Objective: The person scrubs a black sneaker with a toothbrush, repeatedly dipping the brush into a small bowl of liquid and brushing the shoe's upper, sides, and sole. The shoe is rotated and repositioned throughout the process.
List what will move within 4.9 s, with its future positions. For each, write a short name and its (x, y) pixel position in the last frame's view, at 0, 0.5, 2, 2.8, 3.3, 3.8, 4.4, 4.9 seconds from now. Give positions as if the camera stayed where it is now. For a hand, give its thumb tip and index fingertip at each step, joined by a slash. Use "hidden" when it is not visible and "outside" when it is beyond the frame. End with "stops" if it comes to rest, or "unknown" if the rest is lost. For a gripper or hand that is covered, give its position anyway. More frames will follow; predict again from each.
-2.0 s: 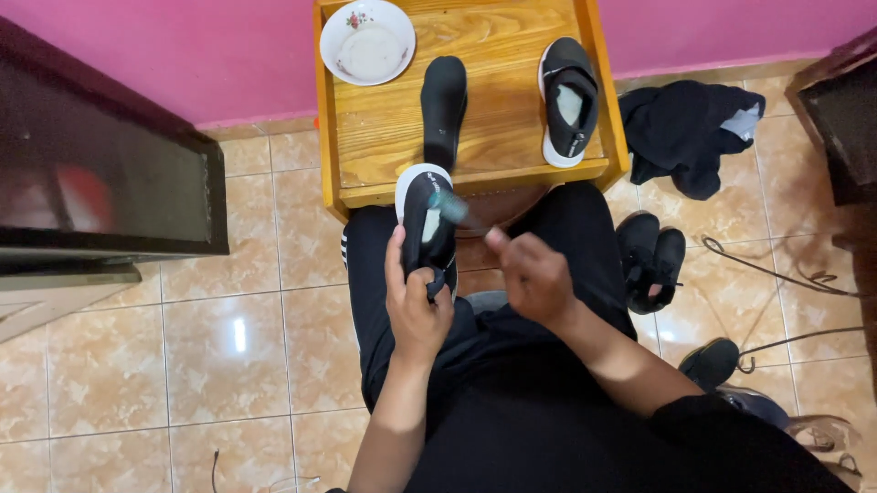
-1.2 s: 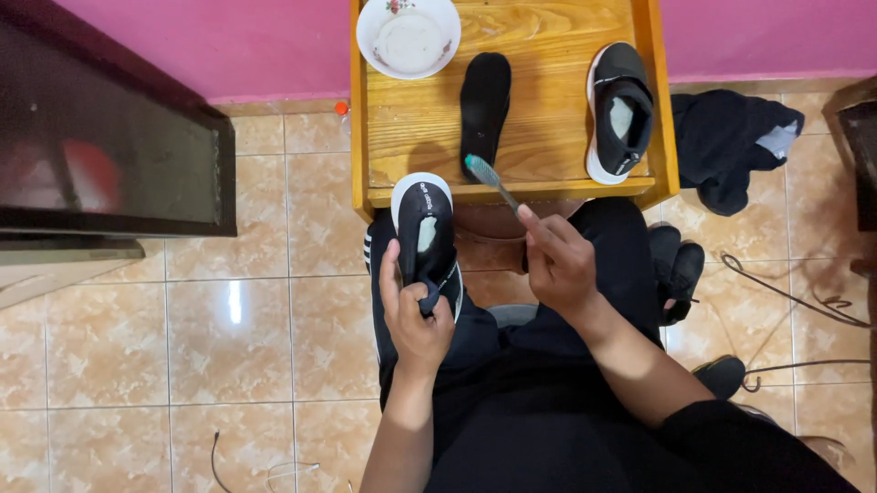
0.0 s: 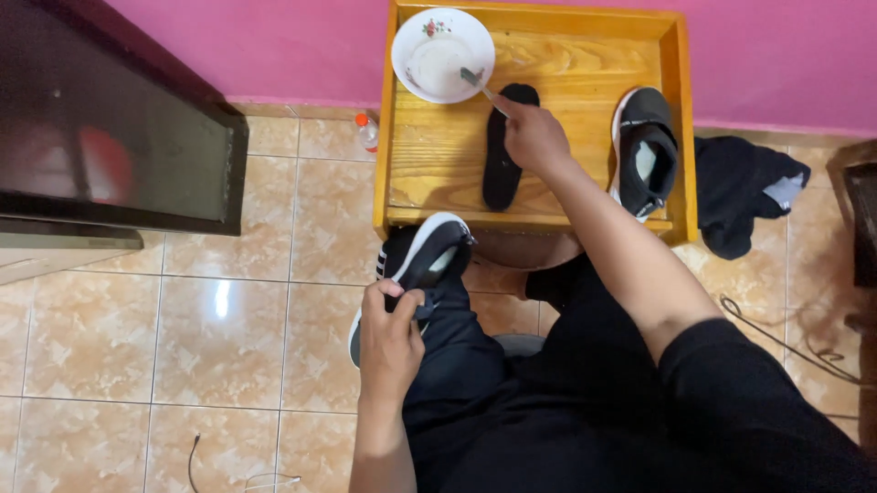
black sneaker with white sole: (415, 278) (412, 279) (404, 273) (406, 263) (429, 272) (442, 273) (449, 277) (465, 299)
toothbrush with teal head: (495, 99) (480, 60) (470, 67) (495, 237) (465, 320) (472, 324) (485, 338) (516, 339)
left hand: (404, 315)/(421, 300) (399, 308)/(409, 284) (401, 301)/(406, 281) (396, 285)/(392, 286) (409, 298)/(407, 307) (411, 301)/(407, 310) (421, 303)/(418, 312) (442, 320)/(448, 329)
right hand: (515, 122)/(494, 98) (498, 88)/(480, 60) (489, 110)/(470, 76) (512, 277)/(504, 255) (494, 341)/(482, 344) (504, 353)/(481, 326) (519, 359)/(498, 335) (546, 361)/(522, 339)

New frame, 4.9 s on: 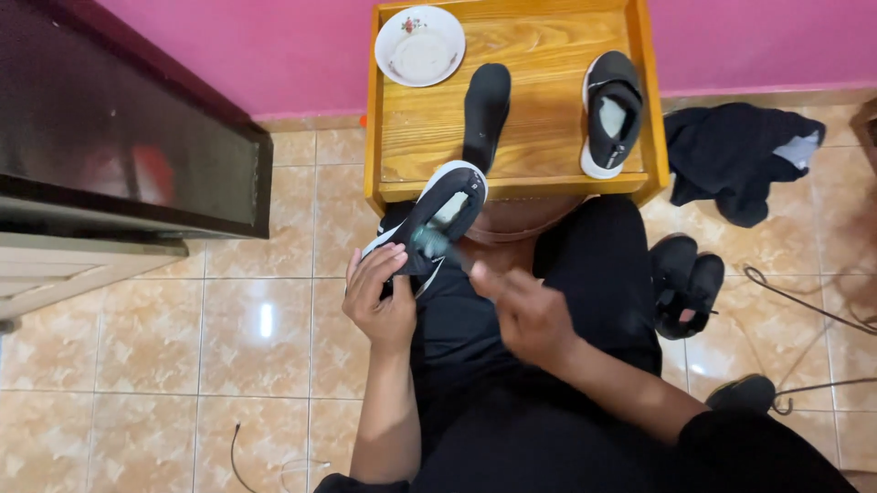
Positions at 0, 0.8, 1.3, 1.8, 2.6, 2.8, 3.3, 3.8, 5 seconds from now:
black sneaker with white sole: (422, 234) (432, 252) (443, 250) (452, 250) (459, 250) (460, 252) (448, 256) (445, 257) (433, 253)
toothbrush with teal head: (469, 266) (498, 237) (471, 259) (484, 266) (489, 275) (486, 281) (504, 250) (522, 229) (514, 230)
left hand: (404, 255)/(408, 260) (408, 272)/(418, 271) (416, 264)/(415, 267) (418, 262)/(411, 258) (423, 263)/(416, 256) (426, 264)/(418, 258) (426, 261)/(422, 258) (429, 261)/(431, 260) (430, 266)/(443, 261)
right hand: (499, 285)/(473, 264) (528, 266)/(500, 240) (516, 277)/(488, 254) (513, 295)/(490, 269) (516, 304)/(488, 287) (515, 308)/(492, 310) (550, 270)/(519, 247) (559, 254)/(534, 232) (547, 256)/(524, 231)

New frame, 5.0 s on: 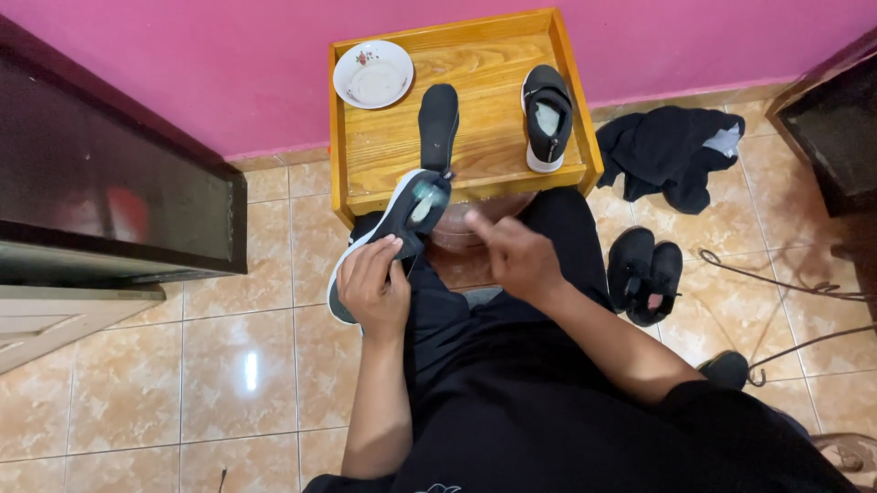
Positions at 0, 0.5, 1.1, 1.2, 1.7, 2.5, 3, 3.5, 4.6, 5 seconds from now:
black sneaker with white sole: (393, 238) (334, 225) (359, 239) (362, 241) (361, 246) (360, 247) (382, 252) (386, 244) (399, 246) (398, 243)
toothbrush with teal head: (466, 214) (501, 210) (478, 234) (475, 230) (398, 259) (395, 279) (418, 230) (422, 214) (442, 210) (429, 233)
left hand: (392, 251)/(403, 245) (318, 245)/(331, 237) (324, 221)/(323, 227) (331, 222)/(329, 225) (341, 228)/(334, 229) (335, 229)/(333, 230) (362, 227)/(361, 226) (375, 217)/(373, 218) (398, 221)/(388, 217) (387, 208)/(384, 214)
right hand: (499, 235)/(474, 212) (503, 236)/(504, 202) (487, 253)/(481, 231) (485, 252)/(479, 228) (425, 280)/(399, 263) (430, 268)/(411, 271) (434, 210)/(415, 227) (433, 204)/(416, 225) (448, 202)/(438, 217) (438, 225)/(429, 231)

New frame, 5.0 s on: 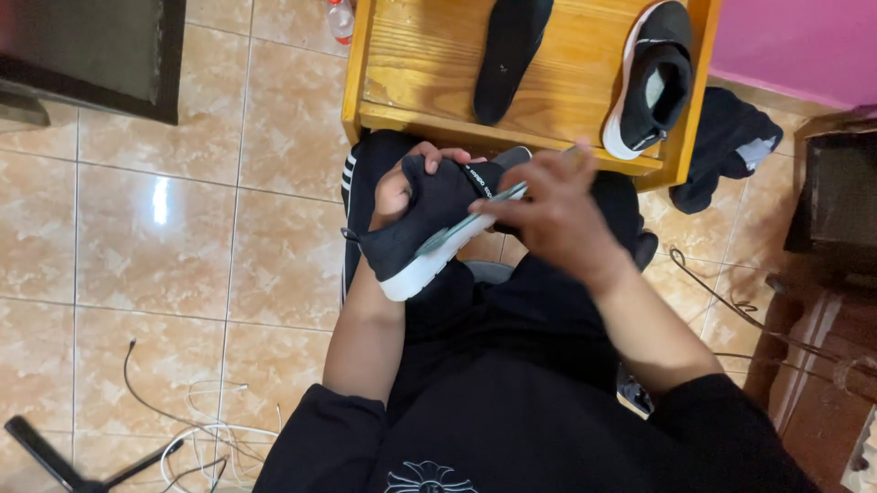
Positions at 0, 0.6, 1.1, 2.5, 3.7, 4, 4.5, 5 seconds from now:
black sneaker with white sole: (437, 222) (436, 225) (439, 227) (425, 233) (442, 244) (441, 243) (441, 249) (412, 166)
toothbrush with teal head: (477, 215) (469, 227) (473, 227) (528, 204) (478, 249) (550, 209) (501, 205) (589, 174)
left hand: (435, 167)/(429, 174) (435, 168)/(431, 176) (438, 173)/(434, 178) (419, 185)/(412, 188) (432, 197)/(427, 204) (434, 194)/(429, 201) (436, 199)/(437, 206) (338, 165)/(345, 155)
right hand: (493, 209)/(476, 211) (501, 208)/(473, 219) (504, 212)/(478, 220) (564, 189)/(535, 202) (506, 240)/(487, 248) (590, 212)/(551, 208) (528, 218)/(499, 215) (598, 197)/(618, 162)

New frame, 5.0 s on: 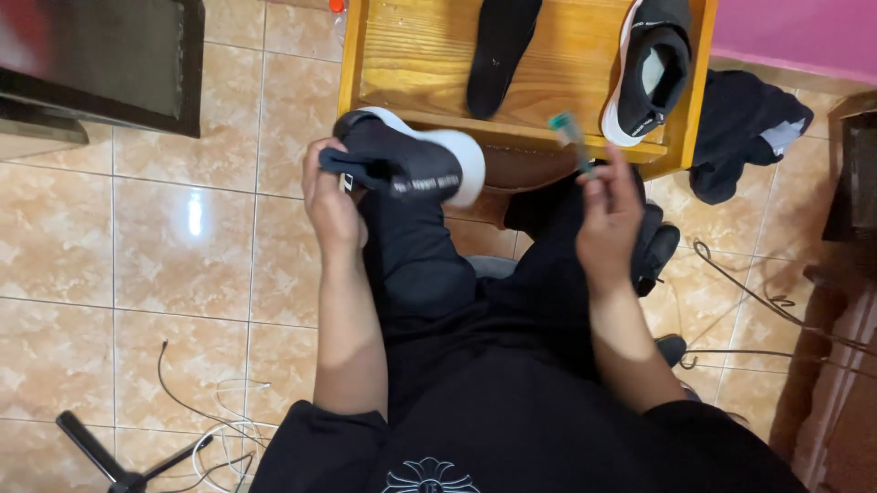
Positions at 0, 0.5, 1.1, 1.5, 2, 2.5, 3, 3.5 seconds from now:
black sneaker with white sole: (407, 160) (406, 159) (445, 177) (464, 180) (439, 168) (429, 166) (444, 166) (467, 163)
toothbrush with teal head: (584, 159) (505, 209) (533, 179) (530, 171) (486, 205) (496, 190) (470, 209) (521, 180)
left hand: (335, 161)/(341, 152) (342, 161)/(347, 154) (392, 189)/(399, 160) (479, 212)/(450, 146) (460, 176)/(410, 168) (433, 177)/(400, 172) (449, 175)/(417, 171) (472, 183)/(434, 166)
right hand: (595, 182)/(613, 145) (520, 215)/(517, 184) (463, 224)/(490, 126) (469, 226)/(499, 115) (510, 232)/(499, 202) (510, 236)/(492, 245) (517, 226)/(496, 212) (542, 214)/(528, 188)

